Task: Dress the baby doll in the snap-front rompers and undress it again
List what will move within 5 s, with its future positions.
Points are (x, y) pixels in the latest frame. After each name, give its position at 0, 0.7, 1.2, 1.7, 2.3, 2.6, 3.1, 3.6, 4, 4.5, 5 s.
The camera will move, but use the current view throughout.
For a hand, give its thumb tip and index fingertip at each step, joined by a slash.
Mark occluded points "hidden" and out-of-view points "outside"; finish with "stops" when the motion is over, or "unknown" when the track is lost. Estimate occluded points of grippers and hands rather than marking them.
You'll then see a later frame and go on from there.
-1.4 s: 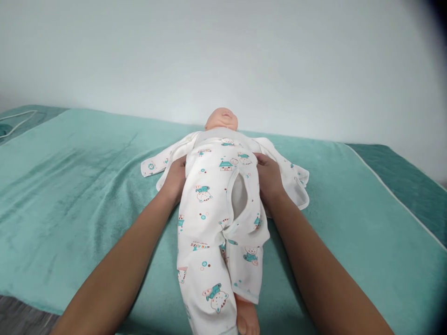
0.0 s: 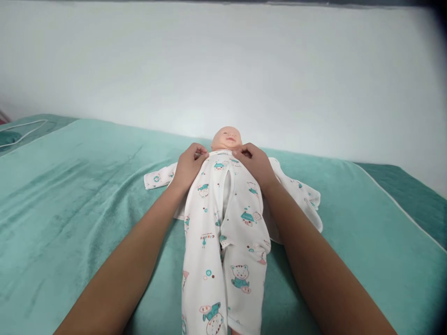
white printed baby pants: (225, 228) (220, 231) (220, 231) (215, 250) (213, 276) (221, 279) (223, 267) (222, 263) (222, 263) (222, 263) (228, 242)
left hand: (206, 155)/(207, 153) (174, 220)/(183, 208) outside outside outside outside outside outside outside (165, 309)/(167, 311) (203, 225)/(211, 216)
right hand: (235, 152)/(237, 156) (266, 226)/(260, 206) outside outside outside/(244, 331) outside outside outside outside (291, 308)/(286, 301) (252, 234)/(242, 224)

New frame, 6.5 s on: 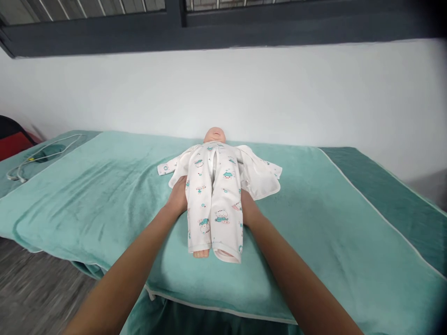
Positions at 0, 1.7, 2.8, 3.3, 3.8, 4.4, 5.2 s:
white printed baby pants: (214, 197) (212, 206) stops
left hand: (197, 186)/(198, 183) (177, 178)/(176, 174) (174, 180)/(176, 175) stops

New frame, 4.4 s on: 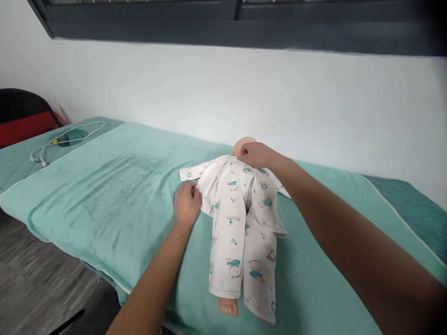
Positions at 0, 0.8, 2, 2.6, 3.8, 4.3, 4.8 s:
white printed snap-front baby top: (244, 181) (244, 184) (246, 184) (252, 186) (249, 190) stops
left hand: (196, 190)/(198, 186) (195, 189)/(198, 185) (201, 182)/(200, 186) (253, 198)/(255, 198) (253, 153)/(253, 156) (257, 156)/(256, 157) (254, 158)/(256, 155)
right hand: (239, 158)/(244, 159) (245, 182)/(242, 178) (231, 163)/(228, 155) (256, 157)/(246, 158) (259, 156)/(259, 161) (261, 160)/(259, 163) (257, 162)/(256, 163)

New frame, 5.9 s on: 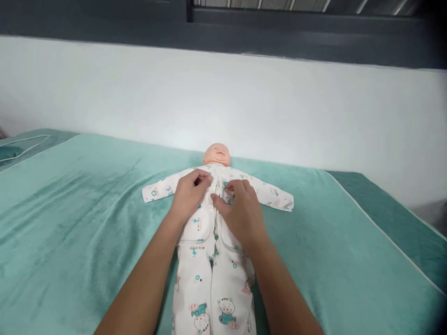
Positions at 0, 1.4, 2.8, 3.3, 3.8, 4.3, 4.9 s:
left hand: (211, 176)/(213, 180) (218, 183)/(218, 187) (217, 185)/(218, 181) (213, 187)/(217, 181) (215, 183)/(216, 184) (210, 210)/(212, 213) (211, 201)/(209, 206)
right hand: (217, 193)/(226, 190) (221, 179)/(223, 190) (220, 183)/(226, 184) (221, 185)/(225, 184) (223, 185)/(228, 194) (221, 214)/(227, 222) (223, 214)/(229, 220)

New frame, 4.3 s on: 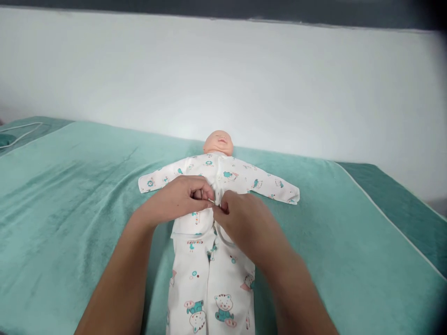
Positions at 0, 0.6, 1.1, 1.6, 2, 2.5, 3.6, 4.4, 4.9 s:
left hand: (209, 202)/(210, 206) (210, 192)/(208, 198) (213, 200)/(208, 204) (219, 196)/(215, 198) (219, 196)/(217, 198) (223, 201)/(213, 199) (218, 201)/(208, 200) (214, 206)/(207, 203) (211, 212)/(209, 203)
right hand: (221, 206)/(228, 216) (224, 207)/(229, 213) (223, 206)/(231, 215) (220, 193)/(225, 209) (221, 188)/(225, 204) (221, 185)/(223, 200) (220, 186)/(221, 201) (218, 198)/(218, 200) (222, 206)/(219, 204)

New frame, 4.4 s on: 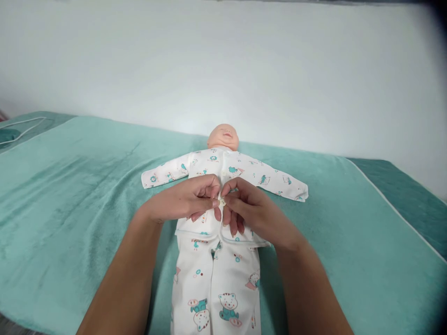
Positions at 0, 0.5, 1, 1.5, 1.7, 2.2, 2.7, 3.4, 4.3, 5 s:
white printed baby pants: (216, 278) (216, 278) (216, 278) (216, 278) (216, 278) (216, 278) (216, 278) (216, 278) (216, 278) (209, 298)
left hand: (220, 203)/(212, 200) (217, 209)/(215, 200) (212, 209)/(215, 199) (218, 206)/(218, 199) (217, 179)/(213, 176) (207, 162)/(213, 156) (172, 181)/(171, 164) (149, 176)/(153, 161) (142, 214)/(143, 193) outside/(169, 329)
right hand: (225, 195)/(224, 197) (229, 203)/(225, 201) (229, 205)/(226, 204) (231, 205)/(227, 202) (239, 193)/(239, 193) (232, 182)/(225, 164) (257, 179)/(255, 166) (299, 197)/(303, 191) (268, 265)/(249, 239) outside

